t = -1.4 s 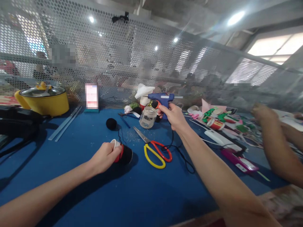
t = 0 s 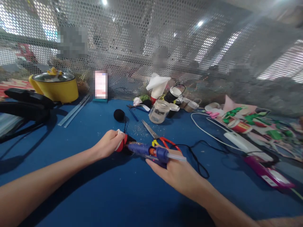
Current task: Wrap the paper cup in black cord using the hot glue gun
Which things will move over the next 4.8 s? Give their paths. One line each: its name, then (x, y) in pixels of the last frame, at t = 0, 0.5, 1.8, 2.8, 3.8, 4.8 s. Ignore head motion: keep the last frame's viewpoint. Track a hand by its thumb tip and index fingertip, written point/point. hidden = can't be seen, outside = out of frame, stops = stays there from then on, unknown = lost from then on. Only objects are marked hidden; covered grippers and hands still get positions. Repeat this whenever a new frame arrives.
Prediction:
blue hot glue gun: (152, 153) (151, 156) (155, 148) (157, 144) (152, 156) (159, 126)
right hand: (150, 158)/(151, 160) (149, 159)/(151, 163) (152, 156)/(155, 162) (153, 152)/(162, 163) (150, 162)/(151, 166) (156, 134)/(158, 134)

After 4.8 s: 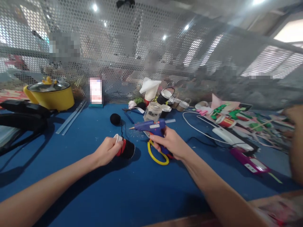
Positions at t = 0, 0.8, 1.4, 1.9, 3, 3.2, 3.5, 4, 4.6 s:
paper cup wrapped in black cord: (125, 148) (123, 142) (123, 141) (131, 137) (132, 138) (132, 139) (130, 138) (130, 137) (122, 128)
blue hot glue gun: (152, 128) (163, 103) stops
black cord strand: (122, 130) (122, 130) (123, 129) (133, 126) (123, 126) (123, 128) (123, 127) (124, 130) hidden
left hand: (123, 140)/(115, 150) (121, 135)/(112, 145) (121, 132)/(114, 143) (129, 124)/(124, 135) (127, 134)/(116, 147) (126, 136)/(116, 148) (124, 135)/(116, 147) (122, 137)/(117, 149) (118, 114)/(122, 126)
right hand: (150, 136)/(153, 135) (166, 100)/(168, 106) (123, 117)/(121, 122) (133, 111)/(132, 116) (125, 122)/(126, 128) (124, 124)/(126, 130) (125, 122)/(129, 131) (126, 122)/(129, 131) (125, 135)/(124, 121)

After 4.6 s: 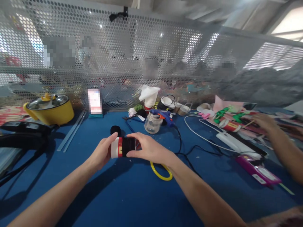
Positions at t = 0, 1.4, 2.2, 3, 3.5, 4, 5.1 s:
paper cup wrapped in black cord: (124, 147) (123, 141) (120, 149) stops
blue hot glue gun: (164, 115) (162, 113) (138, 140) (135, 147) (135, 149) (133, 152) (137, 143)
left hand: (119, 133)/(123, 144) (120, 133)/(119, 142) (119, 139)/(118, 146) stops
right hand: (127, 155)/(126, 138) (161, 115)/(164, 119) (139, 148)/(138, 150) (138, 152)/(140, 156) (138, 153)/(139, 156) (138, 157)/(137, 158) (139, 149)/(141, 152)

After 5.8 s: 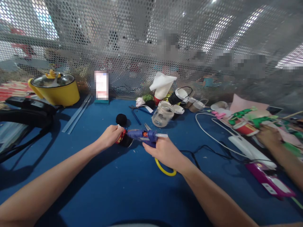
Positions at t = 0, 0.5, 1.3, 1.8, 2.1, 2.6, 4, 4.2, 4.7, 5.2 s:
blue hot glue gun: (144, 136) (144, 136) (140, 144) (141, 142) (141, 142) (144, 136) (154, 126) (164, 116) (173, 109) (177, 108)
left hand: (124, 128)/(120, 135) (124, 128)/(121, 136) (124, 128)/(120, 135) (124, 128)/(121, 136) (124, 127)/(121, 135) (124, 128)/(121, 136) (124, 128)/(121, 135) (124, 128)/(120, 135) (125, 127)/(119, 135) (129, 130)/(122, 139)
right hand: (145, 143)/(148, 146) (146, 143)/(147, 145) (145, 149)/(144, 151) (145, 149)/(144, 152) (145, 149)/(144, 151) (146, 143)/(147, 145) (151, 135)/(152, 139) (160, 123)/(161, 124) (172, 104)/(169, 112) (150, 118)/(146, 127)

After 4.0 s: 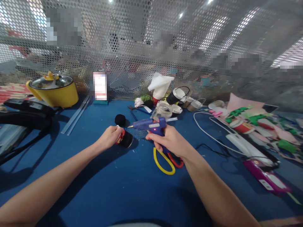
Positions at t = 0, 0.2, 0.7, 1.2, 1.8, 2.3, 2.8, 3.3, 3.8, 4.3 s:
paper cup wrapped in black cord: (125, 138) (125, 137) (124, 138) (129, 139) (134, 142) (130, 144) (135, 147) stops
blue hot glue gun: (151, 125) (162, 115) (171, 109) (174, 108) stops
black cord strand: hidden hidden hidden (127, 125) (132, 128) (139, 130) (139, 129) (137, 129) (134, 127) (133, 128)
left hand: (123, 128)/(120, 136) (123, 128)/(119, 135) (123, 128)/(118, 135) (128, 131)/(121, 139) (134, 136)/(126, 146) (130, 132)/(129, 139) (135, 135)/(130, 146) (135, 136)/(129, 146) (134, 136)/(128, 147) (134, 137)/(127, 147)
right hand: (149, 135)/(150, 138) (158, 122)/(159, 124) (170, 104)/(167, 112) (148, 118)/(144, 127) (133, 126)/(133, 129) (141, 117)/(144, 122) (139, 119)/(142, 123) (136, 122)/(140, 126) (134, 126)/(138, 129) (134, 127)/(137, 130)

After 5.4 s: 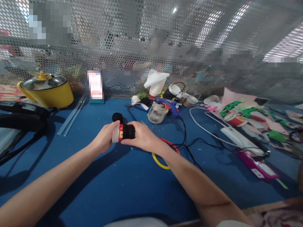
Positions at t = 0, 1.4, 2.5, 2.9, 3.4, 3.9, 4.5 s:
paper cup wrapped in black cord: (124, 132) (125, 137) (126, 139) (125, 139) (124, 139) (121, 138) (120, 138)
blue hot glue gun: (169, 105) (169, 105) (169, 105) (170, 104) (173, 99) (145, 136) (143, 143)
left hand: (121, 121)/(121, 128) (128, 127)/(125, 134) (126, 131)/(123, 138) (125, 132)/(124, 138) (125, 131)/(125, 136) (123, 130)/(123, 134) (124, 129)/(122, 135)
right hand: (122, 142)/(126, 127) (126, 148)/(130, 129) (156, 123)/(155, 132) (171, 104)/(174, 113) (167, 113)/(167, 107) (143, 144)/(145, 147) (141, 148)/(142, 148)

